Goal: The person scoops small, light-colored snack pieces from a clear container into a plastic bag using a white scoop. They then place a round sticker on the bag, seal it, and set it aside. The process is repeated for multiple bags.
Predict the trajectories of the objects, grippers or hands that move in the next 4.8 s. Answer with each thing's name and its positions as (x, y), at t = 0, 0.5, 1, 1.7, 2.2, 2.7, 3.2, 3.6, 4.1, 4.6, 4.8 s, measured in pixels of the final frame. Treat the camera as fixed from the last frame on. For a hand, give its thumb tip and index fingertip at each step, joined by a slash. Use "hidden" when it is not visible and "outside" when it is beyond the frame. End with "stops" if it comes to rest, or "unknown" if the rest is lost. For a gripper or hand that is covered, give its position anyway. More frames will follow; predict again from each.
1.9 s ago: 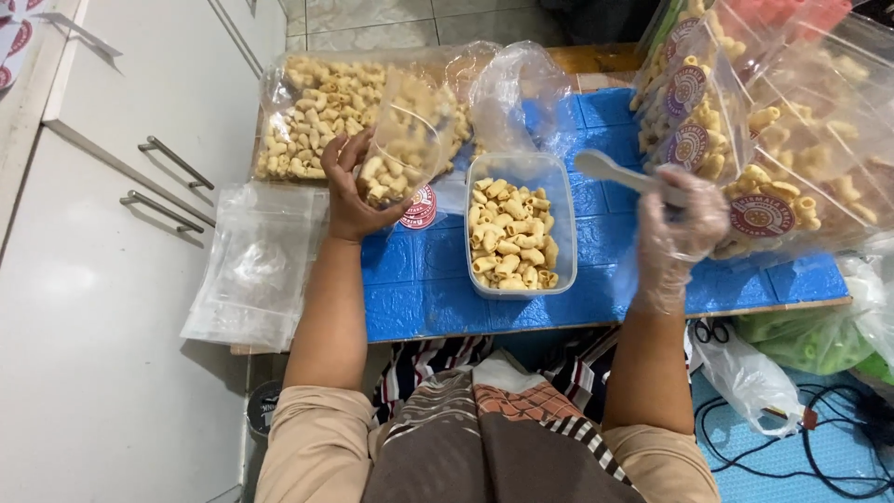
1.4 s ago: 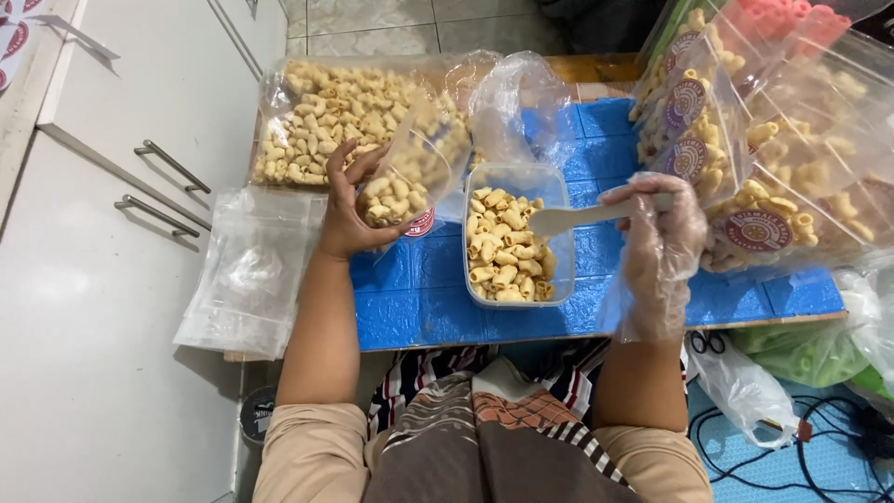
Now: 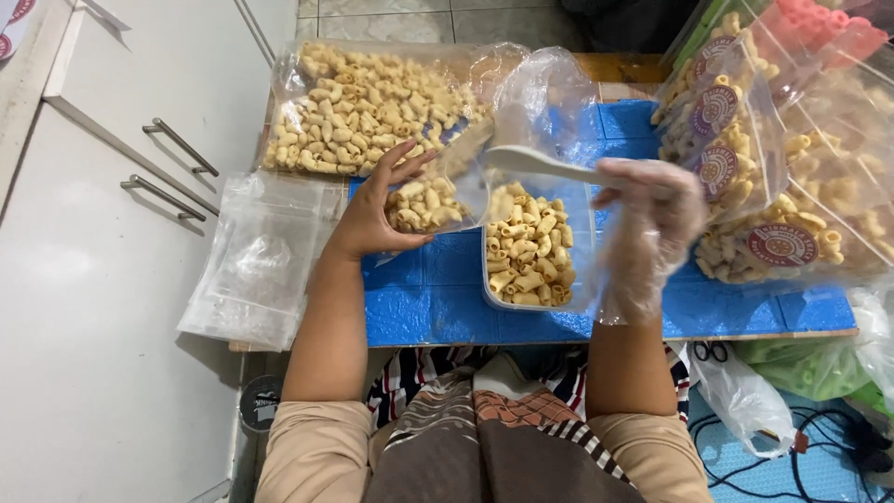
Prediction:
small clear zip pouch of snacks: (436, 193) (438, 193) (437, 192) (438, 192) (437, 192) (438, 191) (438, 192) (426, 147) (383, 141) (369, 165) (375, 170)
white plastic scoop: (559, 168) (584, 219) (579, 220) (555, 164) (586, 223) (584, 217) (606, 172) (572, 172) (537, 227) (545, 232) (594, 229)
clear plastic container of snacks: (538, 238) (538, 238) (538, 238) (538, 238) (538, 238) (538, 238) (538, 238) (538, 238) (538, 238) (545, 236) (596, 233)
left hand: (436, 242)/(418, 143) (435, 241)/(418, 143) (436, 240)/(420, 144) (434, 239)/(419, 145) (436, 240)/(420, 144) (436, 240)/(421, 144) (435, 239)/(418, 144) (433, 213)/(382, 134) (431, 178)/(329, 154) (383, 202)/(321, 122) (389, 207)/(353, 138)
right hand: (637, 177)/(637, 174) (625, 194)/(624, 187) (640, 196)/(647, 188) (625, 176)/(626, 171) (615, 195)/(606, 188) (632, 192)/(635, 186) (674, 156)/(680, 150) (655, 214)/(662, 205) (532, 307)/(526, 280) (536, 310)/(542, 311) (581, 296)/(589, 300)

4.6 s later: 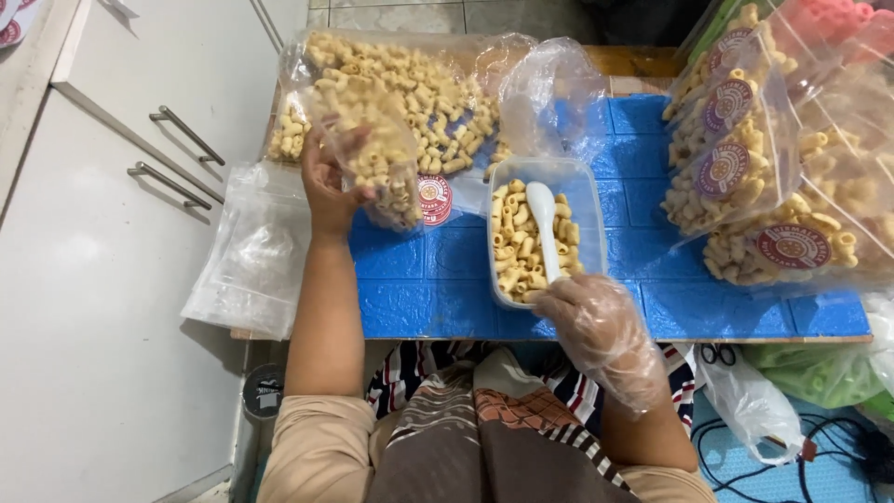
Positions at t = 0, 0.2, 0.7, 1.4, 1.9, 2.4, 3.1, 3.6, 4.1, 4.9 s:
small clear zip pouch of snacks: (372, 158) (378, 163) (386, 164) (409, 158) (510, 159) (558, 141) (559, 137) stops
white plastic scoop: (546, 229) (596, 227) (657, 111) (658, 118) stops
clear plastic container of snacks: (548, 233) (599, 231) (658, 119) stops
round red sticker label: (433, 200) (433, 200) (433, 200) (433, 200) (433, 200) (433, 200) (433, 200) (414, 195) (410, 190) (419, 187)
tiny clear plastic sleeve: (472, 196) (472, 196) (472, 196) (472, 196) (472, 196) (472, 196) (472, 196) (472, 196) (442, 184) (459, 173)
left hand: (384, 196)/(323, 114) (390, 201)/(355, 130) (398, 198)/(368, 130) (424, 198)/(388, 130) (503, 195)/(487, 147) (473, 180)/(485, 163) (476, 225)/(478, 189) (408, 204)/(398, 179) (410, 211)/(405, 178) (408, 185)/(416, 185)
right hand: (535, 308)/(541, 309) (581, 295)/(589, 300) (647, 157)/(642, 172) (578, 158)/(585, 150) (541, 188)/(537, 179) (589, 156)/(582, 155) (593, 154)/(585, 156) (505, 210)/(511, 212) (451, 204)/(449, 174) (483, 176)/(477, 169)

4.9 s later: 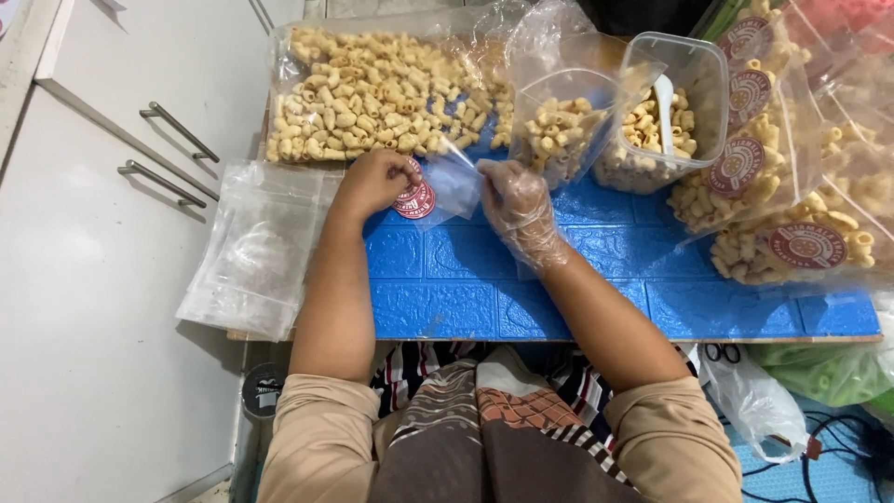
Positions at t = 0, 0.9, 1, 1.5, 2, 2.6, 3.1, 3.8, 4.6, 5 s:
round red sticker label: (413, 191) (415, 178) (412, 178) (419, 163) (456, 192) (474, 189) (480, 190) (473, 184) (472, 184) (477, 174)
tiny clear plastic sleeve: (455, 176) (455, 184) (454, 183) (454, 183) (461, 198) (445, 196) stops
left hand: (406, 182)/(414, 182) (440, 186)/(433, 177) (434, 177)/(426, 170) (432, 180)/(427, 168) (458, 209)/(455, 197) (450, 187)/(448, 174) (451, 185)/(443, 152) (466, 185)/(455, 179) (468, 183)/(461, 171) (450, 177)/(443, 170)
right hand: (483, 173)/(477, 166) (473, 185)/(480, 174) (474, 183)/(480, 174) (472, 188)/(472, 166) (463, 191)/(472, 162) (479, 191)/(473, 184) (467, 193)/(471, 187) (461, 192)/(469, 195) (460, 190)/(470, 198) (480, 173)/(486, 164)

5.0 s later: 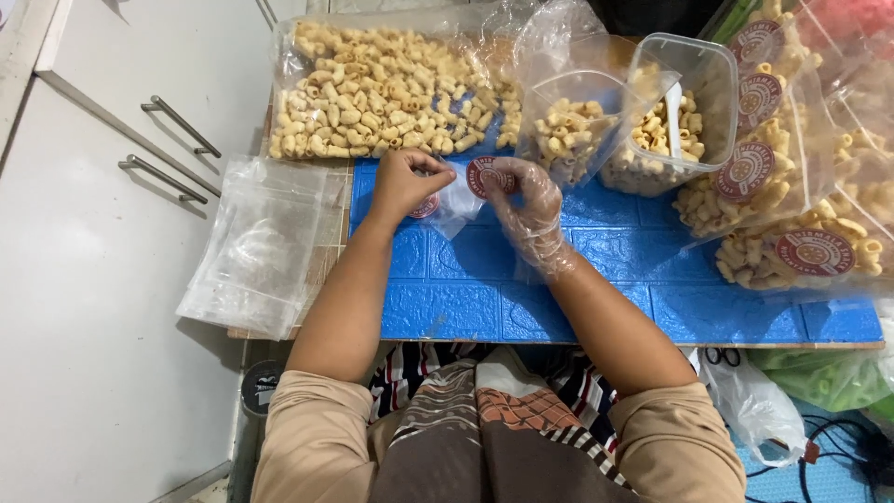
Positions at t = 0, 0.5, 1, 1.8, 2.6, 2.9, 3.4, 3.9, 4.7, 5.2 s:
round red sticker label: (489, 177) (484, 184) (478, 191) (467, 183) (468, 187) (464, 183) (465, 186) (466, 186) (468, 192) (469, 202)
left hand: (456, 177)/(449, 170) (454, 184)/(452, 178) (461, 189)/(451, 150) (465, 183)/(454, 142) (471, 190)/(474, 150) (469, 185)/(468, 146) (471, 188)/(471, 150) (470, 187)/(473, 151) (467, 194)/(473, 162) (466, 187)/(469, 170)
right hand: (487, 174)/(494, 165) (473, 179)/(477, 166) (473, 191)/(489, 161) (477, 185)/(492, 180) (475, 197)/(491, 193) (476, 186)/(487, 187) (475, 190)/(487, 190) (479, 188)/(492, 189) (474, 214)/(488, 209) (484, 211)/(488, 207)

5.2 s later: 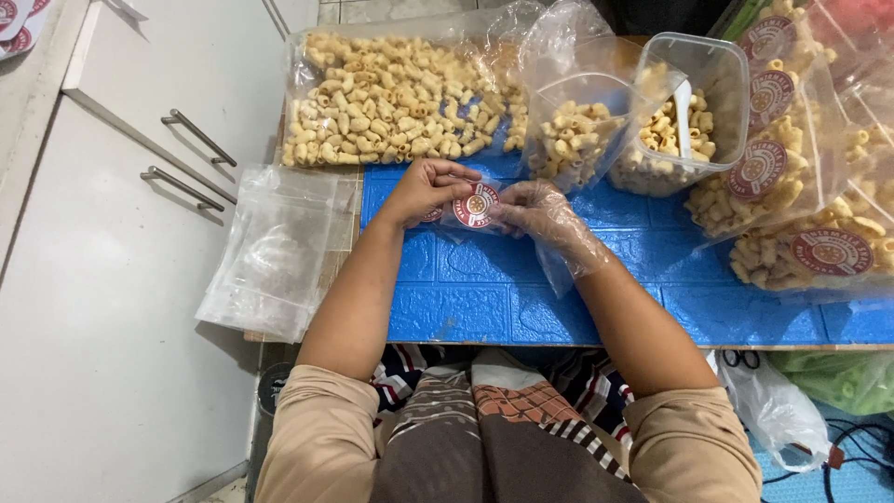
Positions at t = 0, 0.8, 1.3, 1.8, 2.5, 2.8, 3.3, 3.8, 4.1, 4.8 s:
small clear zip pouch of snacks: (576, 134) (576, 134) (576, 134) (576, 134) (530, 167) (488, 182) (474, 199) (473, 214) (470, 219) (466, 226)
round red sticker label: (476, 205) (483, 198) (604, 176) (617, 142) (595, 163) (678, 110) (570, 163) (538, 202) (516, 210) (503, 223)
tiny clear plastic sleeve: (472, 208) (480, 203) (602, 177) (617, 142) (595, 163) (678, 110) (570, 163) (538, 202) (516, 210) (503, 223)
left hand: (473, 190)/(475, 174) (473, 207)/(471, 185) (489, 206)/(487, 171) (542, 198)/(520, 134) (520, 197)/(497, 130) (464, 205)/(465, 138) (464, 218)/(472, 162) (468, 240)/(481, 187) (457, 242)/(475, 192) (452, 247)/(472, 199)
right hand: (491, 214)/(495, 210) (492, 207)/(496, 202) (624, 185)/(608, 179) (645, 139)/(656, 139) (594, 149)/(596, 161) (690, 118)/(704, 119) (570, 161)/(586, 143) (544, 209)/(543, 184) (522, 220)/(508, 183) (503, 238)/(519, 230)

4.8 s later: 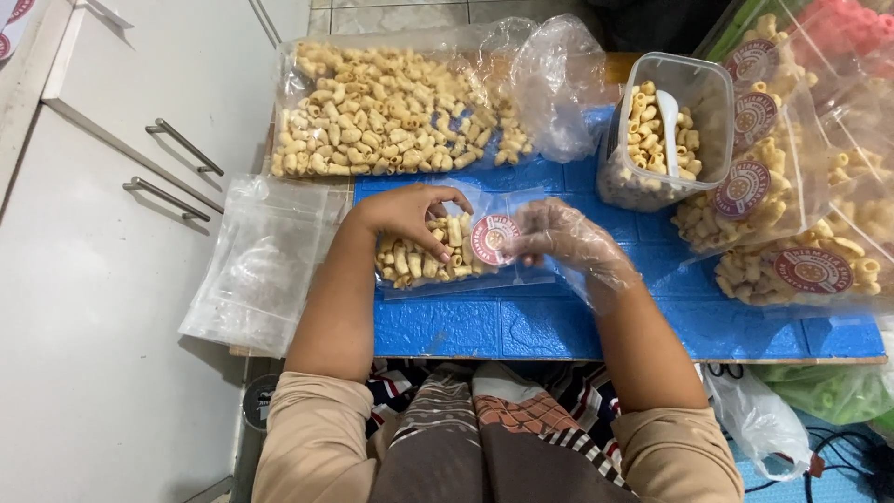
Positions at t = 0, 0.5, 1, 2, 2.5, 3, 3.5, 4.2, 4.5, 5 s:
round red sticker label: (497, 239) (501, 234) (488, 236) (479, 245) (465, 254) (464, 251) (464, 252) (462, 252) (456, 255) (467, 235)
tiny clear plastic sleeve: (497, 239) (501, 234) (488, 236) (479, 245) (465, 254) (464, 251) (464, 252) (462, 252) (456, 255) (467, 235)
left hand: (446, 262)/(466, 213) (443, 266)/(469, 214) (442, 266)/(468, 213) (433, 269)/(460, 217) (429, 269)/(456, 214) (445, 251)/(449, 224) (454, 247)/(455, 223) (458, 248)/(456, 223) (455, 249)/(455, 223) (458, 228)/(458, 206)
right hand: (498, 254)/(514, 246) (508, 246)/(516, 237) (488, 250)/(498, 247) (490, 247)/(495, 246) (474, 259)/(486, 259) (476, 258)/(482, 256) (480, 246)/(485, 248) (483, 248)/(488, 250) (475, 259)/(482, 256) (553, 189)/(551, 180)

